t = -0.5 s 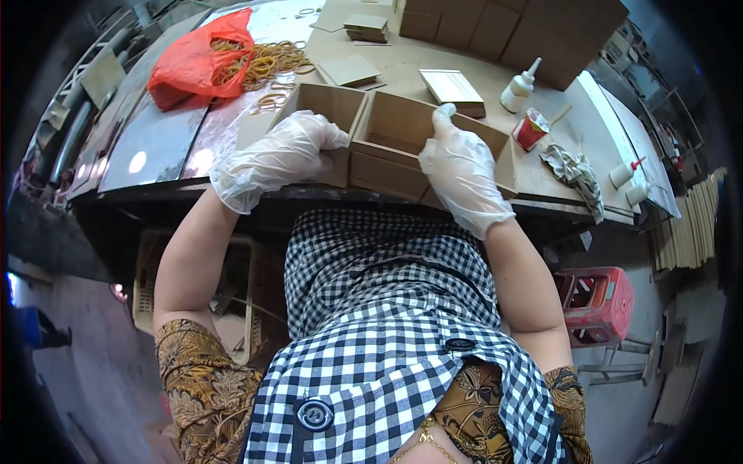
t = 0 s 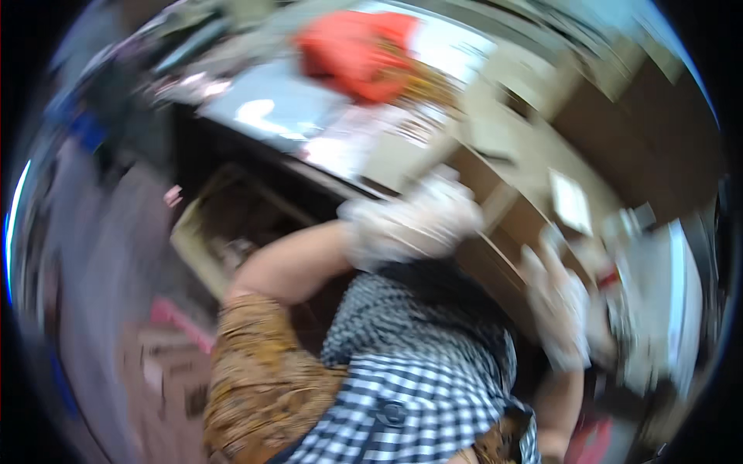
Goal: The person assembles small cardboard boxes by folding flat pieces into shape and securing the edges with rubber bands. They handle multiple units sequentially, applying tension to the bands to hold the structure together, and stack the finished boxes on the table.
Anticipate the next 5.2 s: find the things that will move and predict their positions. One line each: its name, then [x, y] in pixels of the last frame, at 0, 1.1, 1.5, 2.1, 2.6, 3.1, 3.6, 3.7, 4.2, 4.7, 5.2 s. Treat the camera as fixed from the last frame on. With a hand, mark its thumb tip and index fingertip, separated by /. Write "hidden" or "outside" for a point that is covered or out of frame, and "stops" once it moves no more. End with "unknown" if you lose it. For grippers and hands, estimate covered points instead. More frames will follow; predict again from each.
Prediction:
row of three open cardboard boxes: [509, 238] [504, 232] [506, 227] [498, 226] [555, 104] [613, 67] [657, 70] stops
left hand: [444, 227]/[450, 228] [479, 222]/[470, 208] [491, 206]/[489, 195] [499, 189]/[483, 184] [556, 33]/[544, 26] [615, 11]/[605, 4] unknown
right hand: [534, 276]/[530, 259] [541, 260]/[523, 242] [535, 270]/[532, 272] [533, 264]/[536, 263] [588, 105]/[593, 103] [646, 45]/[641, 40] unknown

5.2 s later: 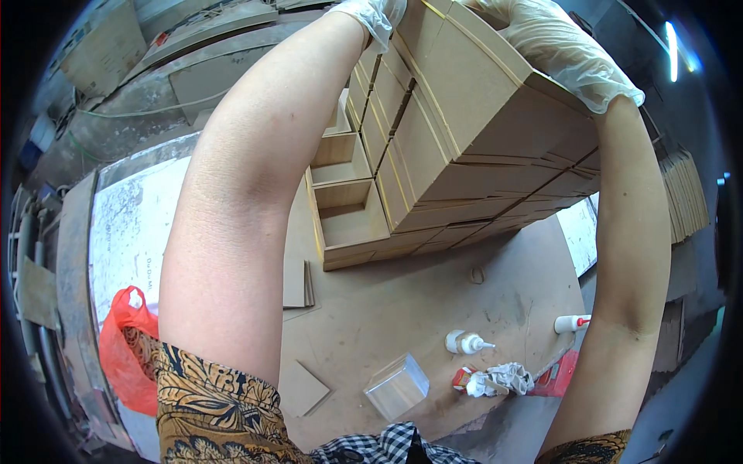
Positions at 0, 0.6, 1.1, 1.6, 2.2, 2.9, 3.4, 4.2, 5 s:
left hand: outside [308, 325]/[299, 293] [335, 438]/[332, 425] [347, 444]/[345, 425] outside outside outside [370, 432]/[347, 407] [395, 402]/[391, 353]
right hand: [476, 52]/[454, 19] [520, 370]/[520, 364] [386, 442]/[387, 441] [391, 438]/[389, 435] [383, 432]/[383, 429] [387, 433]/[387, 431] [383, 428]/[383, 427] [392, 442]/[389, 442] [399, 419]/[404, 404]

